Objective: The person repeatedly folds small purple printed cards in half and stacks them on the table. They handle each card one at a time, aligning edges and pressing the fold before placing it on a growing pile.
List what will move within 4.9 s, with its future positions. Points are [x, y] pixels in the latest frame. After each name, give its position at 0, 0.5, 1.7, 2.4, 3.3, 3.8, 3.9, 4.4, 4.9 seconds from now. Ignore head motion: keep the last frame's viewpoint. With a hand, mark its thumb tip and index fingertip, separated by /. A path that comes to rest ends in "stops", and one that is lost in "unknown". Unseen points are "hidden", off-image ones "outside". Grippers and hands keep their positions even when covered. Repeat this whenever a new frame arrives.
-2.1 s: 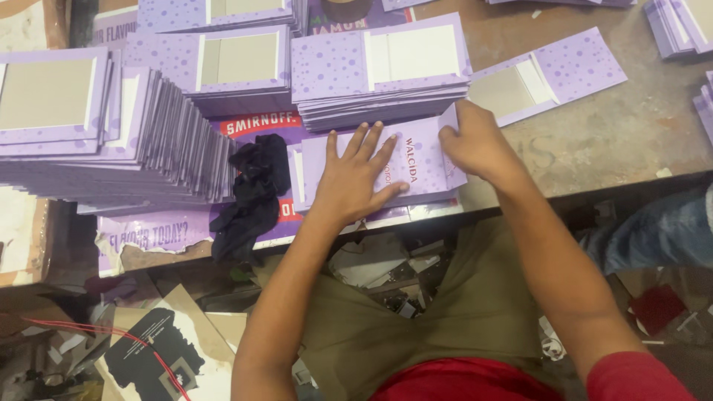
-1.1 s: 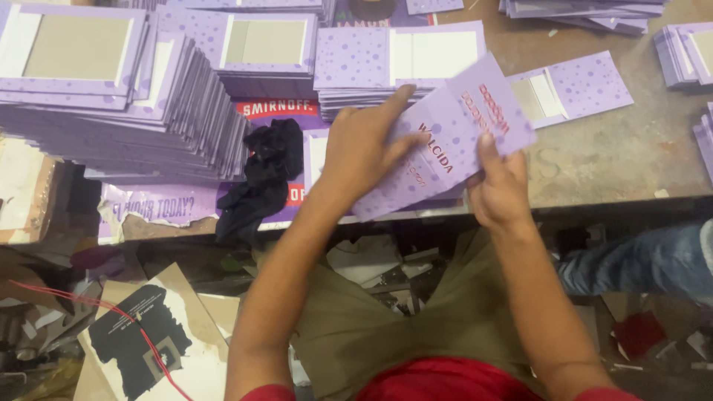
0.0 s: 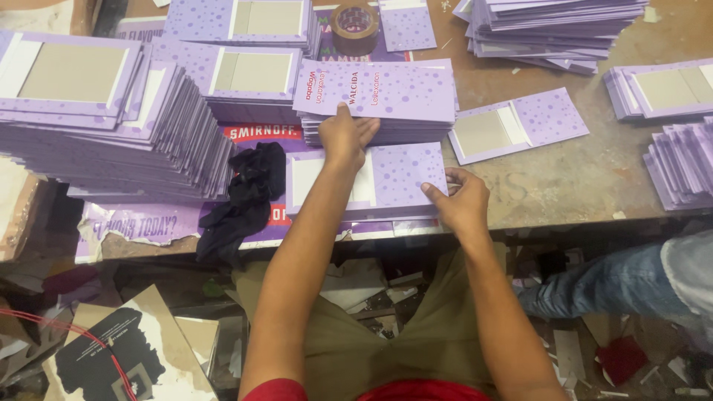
left hand: [341, 102]/[358, 113] [384, 150]/[380, 143] [400, 157]/[383, 143] [396, 156]/[387, 152] [370, 144]/[360, 148] [376, 190]/[368, 154] [378, 190]/[370, 157] [381, 175]/[368, 146] [385, 152]/[353, 135]
right hand: [425, 186]/[441, 174] [423, 181]/[445, 169] [415, 148]/[436, 138] [410, 151]/[424, 137] [386, 193]/[386, 186] [402, 190]/[396, 181] [403, 189]/[403, 175] [421, 187]/[440, 162] [425, 188]/[441, 167]

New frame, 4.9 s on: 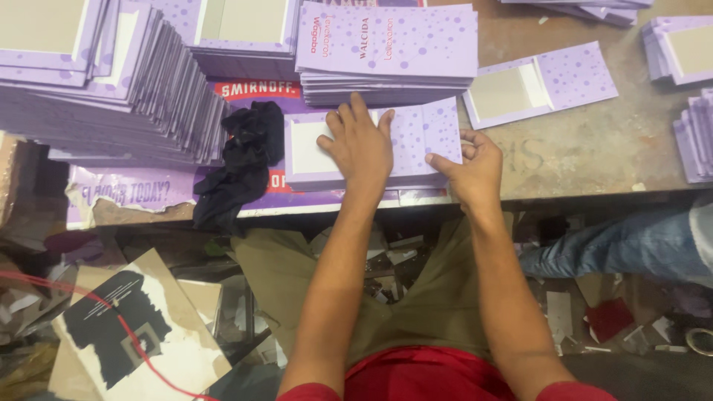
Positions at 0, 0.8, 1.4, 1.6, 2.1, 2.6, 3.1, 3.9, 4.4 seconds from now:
left hand: [389, 113]/[353, 93] [380, 110]/[360, 98] [368, 118]/[366, 111] [368, 118]/[364, 111] [371, 116]/[366, 111] [369, 111]/[362, 110] [370, 112]/[365, 108] [379, 169]/[375, 122] [382, 163]/[378, 116]
right hand: [431, 155]/[450, 131] [431, 151]/[449, 128] [396, 128]/[448, 80] [386, 124]/[446, 82] [387, 117]/[439, 90] [391, 166]/[442, 119] [387, 138]/[436, 103] [403, 141]/[471, 81] [388, 165]/[414, 119]

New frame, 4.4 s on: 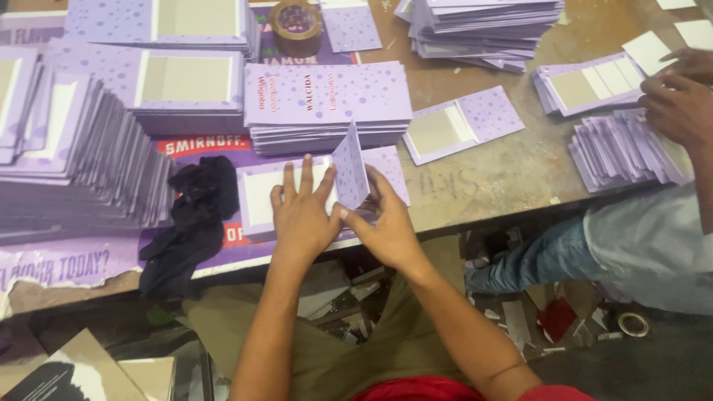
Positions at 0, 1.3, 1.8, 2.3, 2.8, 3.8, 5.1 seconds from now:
purple printed folding card: [325, 187] [322, 189] [324, 189] [322, 186] [255, 178] [330, 203] [346, 200]
left hand: [340, 209]/[331, 167] [339, 206]/[326, 167] [338, 206]/[322, 176] [349, 211]/[336, 185] [285, 212]/[292, 206] [266, 221]/[245, 216] [316, 220]/[301, 185]
right hand: [346, 211]/[364, 167] [345, 205]/[347, 197] [351, 205]/[350, 198] [355, 202]/[353, 192] [341, 220]/[336, 200] [384, 205]/[394, 175] [380, 207]/[392, 179]

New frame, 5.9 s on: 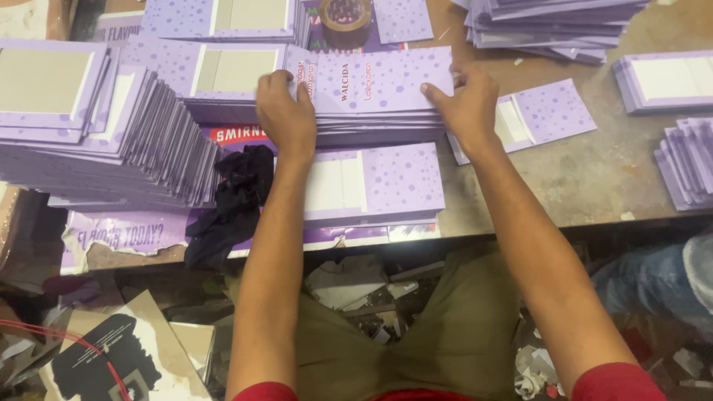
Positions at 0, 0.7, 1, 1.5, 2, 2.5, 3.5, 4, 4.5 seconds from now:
purple printed folding card: [370, 80] [359, 101] stops
left hand: [302, 85]/[291, 79] [388, 186]/[374, 147] [399, 212]/[382, 145] [390, 220]/[390, 152] [391, 212]/[392, 157] [395, 215]/[391, 155] [397, 211]/[388, 160] [401, 213]/[396, 156] [402, 213]/[390, 153]
right hand: [426, 88]/[453, 68] [422, 173]/[446, 156] [419, 182]/[439, 163] [422, 172]/[445, 152] [426, 171]/[441, 163] [436, 170]/[449, 168] [439, 178]/[440, 187] [422, 155]/[428, 151] [411, 186]/[430, 165]

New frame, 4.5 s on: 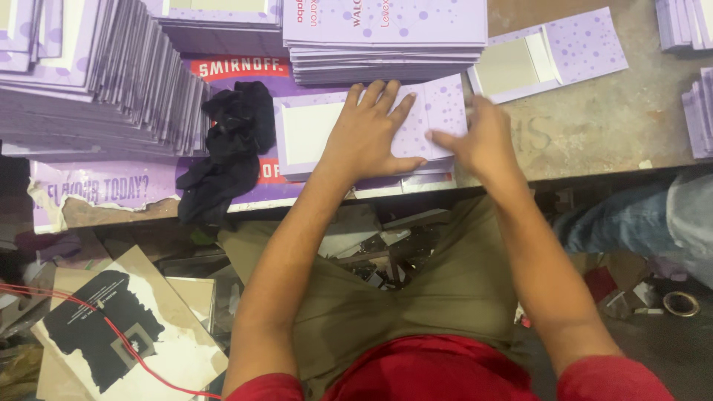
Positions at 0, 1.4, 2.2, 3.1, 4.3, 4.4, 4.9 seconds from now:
purple printed folding card: [371, 124] [368, 123] [371, 121] [375, 124] [394, 79] [361, 40] [377, 15]
left hand: [419, 163]/[408, 93] [384, 99]/[373, 94] [380, 83]/[365, 89] [396, 158]/[354, 106] [376, 133]/[375, 112] [363, 100]/[370, 97] [350, 35]/[354, 40]
right hand: [430, 133]/[451, 109] [427, 141]/[428, 94] [412, 137]/[410, 153] [417, 138]/[405, 143] [437, 165]/[428, 118] [437, 158]/[431, 115] [381, 165]/[405, 116]

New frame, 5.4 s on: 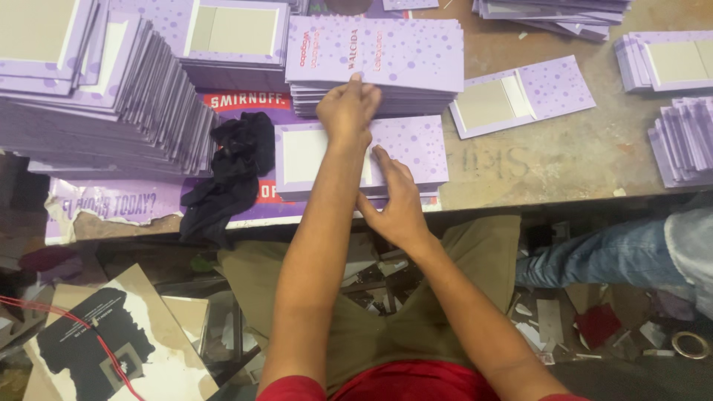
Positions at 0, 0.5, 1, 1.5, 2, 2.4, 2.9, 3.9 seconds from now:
left hand: [360, 77]/[363, 85] [405, 141]/[384, 117] [410, 142]/[384, 116] stops
right hand: [358, 195]/[379, 147] [429, 164]/[442, 155] [434, 146]/[450, 141] [415, 132]/[436, 115] [431, 155]/[448, 139] [420, 124]/[441, 113] [423, 171]/[450, 146] [421, 154]/[451, 134]

